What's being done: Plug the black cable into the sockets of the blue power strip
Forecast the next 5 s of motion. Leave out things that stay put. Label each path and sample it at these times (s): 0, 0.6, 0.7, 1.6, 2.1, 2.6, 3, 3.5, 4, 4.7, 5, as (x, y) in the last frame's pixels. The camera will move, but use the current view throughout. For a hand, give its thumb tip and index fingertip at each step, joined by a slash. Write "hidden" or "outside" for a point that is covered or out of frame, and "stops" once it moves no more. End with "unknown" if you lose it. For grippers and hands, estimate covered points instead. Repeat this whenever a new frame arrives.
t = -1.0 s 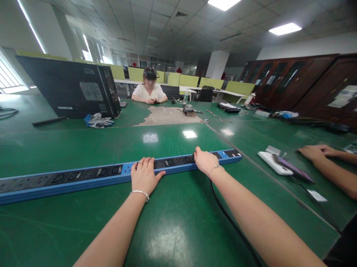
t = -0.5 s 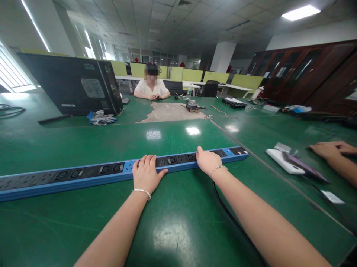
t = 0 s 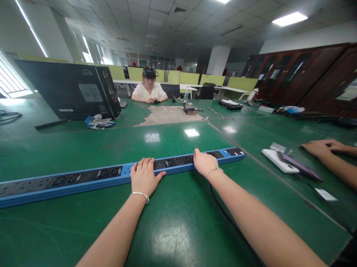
black power cable with plug: (222, 210) (226, 212) (229, 209) (179, 211) (183, 206) (175, 204) (178, 212) (177, 212) (177, 211) (161, 215) (154, 215)
left hand: (163, 171)/(154, 159) (156, 172)/(148, 159) (156, 172)/(149, 159) (154, 172)/(149, 159) (156, 173)/(149, 159) (154, 171)/(149, 159) (151, 171)/(149, 159) (151, 172)/(148, 159) (132, 178)/(124, 163) stops
right hand: (195, 155)/(195, 155) (197, 152)/(198, 153) (201, 144)/(202, 145) (159, 159)/(160, 158) (163, 156)/(164, 157) (159, 157)/(160, 157) (159, 162)/(158, 161) (160, 163)/(159, 161) (162, 162)/(161, 161) (136, 161)/(136, 162) (130, 163)/(131, 163)

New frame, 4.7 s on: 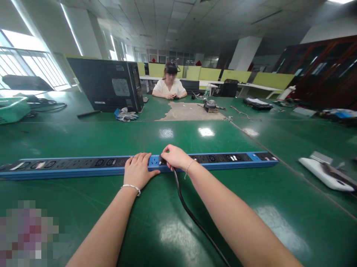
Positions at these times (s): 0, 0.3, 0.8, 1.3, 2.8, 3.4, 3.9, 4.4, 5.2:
black power cable with plug: (186, 208) (179, 208) (173, 206) hidden (158, 212) (158, 214) (149, 214) (97, 233) (105, 229)
left hand: (157, 170)/(152, 155) (157, 170)/(152, 155) (156, 170)/(152, 156) (153, 168)/(151, 155) (158, 156)/(154, 158) (158, 156)/(153, 158) (136, 135)/(126, 139) (104, 149)/(100, 155) (122, 158)/(116, 160)
right hand: (163, 154)/(162, 155) (157, 155)/(157, 155) (154, 155)/(155, 155) unknown

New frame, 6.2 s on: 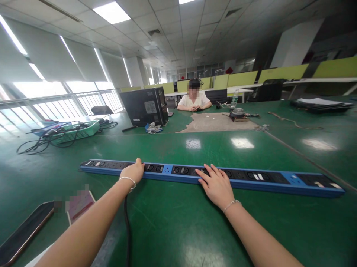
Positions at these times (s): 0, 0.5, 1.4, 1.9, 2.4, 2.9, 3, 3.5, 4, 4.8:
black power cable with plug: (127, 217) (116, 217) (114, 216) (150, 216) (154, 215) (154, 215) (155, 213) (156, 202) (158, 207) (164, 206)
left hand: (143, 164)/(140, 166) (118, 157)/(114, 160) (141, 161)/(138, 164) (166, 162)/(162, 166) (169, 166)/(167, 167) (169, 167)/(166, 169) (169, 167)/(167, 169) (160, 164)/(162, 166) (161, 171)/(165, 165) (161, 168)/(163, 165)
right hand: (201, 179)/(196, 171) (201, 179)/(197, 171) (202, 180)/(197, 171) (201, 179)/(196, 171) (201, 179)/(196, 171) (201, 180)/(196, 171) (201, 180)/(196, 171) (172, 170)/(173, 167) (164, 166)/(163, 167) (164, 155)/(167, 154)

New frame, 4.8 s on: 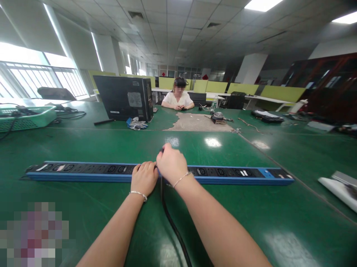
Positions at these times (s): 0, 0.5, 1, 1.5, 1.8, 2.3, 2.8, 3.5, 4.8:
black power cable with plug: (166, 211) (207, 215) (207, 216) (206, 216) (205, 219) (203, 221) (200, 223) (256, 226) (257, 234)
left hand: (156, 169)/(157, 165) (157, 168)/(157, 164) (156, 168)/(157, 164) (157, 168)/(157, 164) (157, 168)/(157, 164) (156, 168)/(157, 164) (177, 178)/(174, 165) stops
right hand: (164, 155)/(165, 153) (196, 164)/(194, 164) (194, 165)/(193, 165) (193, 165)/(193, 166) (194, 165)/(193, 166) (192, 168)/(192, 168) (192, 169)/(192, 168) (232, 165)/(229, 163) (231, 170)/(229, 168)

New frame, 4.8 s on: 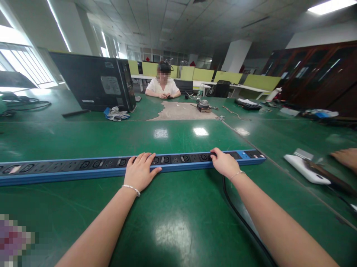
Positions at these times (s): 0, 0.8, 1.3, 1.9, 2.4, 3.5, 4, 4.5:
black power cable with plug: (233, 208) (268, 204) (268, 204) (268, 203) (265, 206) (279, 198) (274, 203) (274, 204)
right hand: (213, 155)/(211, 153) (244, 151)/(242, 150) (240, 150)/(239, 150) (238, 151)/(238, 151) (238, 153)/(238, 153) (267, 138)/(263, 137) (254, 149)/(254, 151) (247, 151)/(247, 151)

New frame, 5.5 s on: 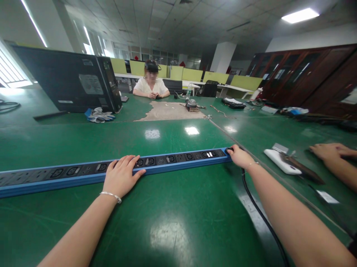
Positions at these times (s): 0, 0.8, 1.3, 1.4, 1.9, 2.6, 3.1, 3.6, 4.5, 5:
black power cable with plug: (254, 204) (249, 202) (249, 205) (249, 205) (249, 206) (242, 202) (226, 204) (223, 207) (223, 203) (183, 207)
right hand: (228, 150)/(230, 150) (223, 149)/(224, 150) (221, 151)/(223, 152) (221, 151)/(223, 152) (221, 151)/(223, 151) (218, 143)/(217, 146) (201, 150)/(201, 152) (198, 154)/(199, 154) (203, 144)/(202, 144) (164, 153)/(164, 154)

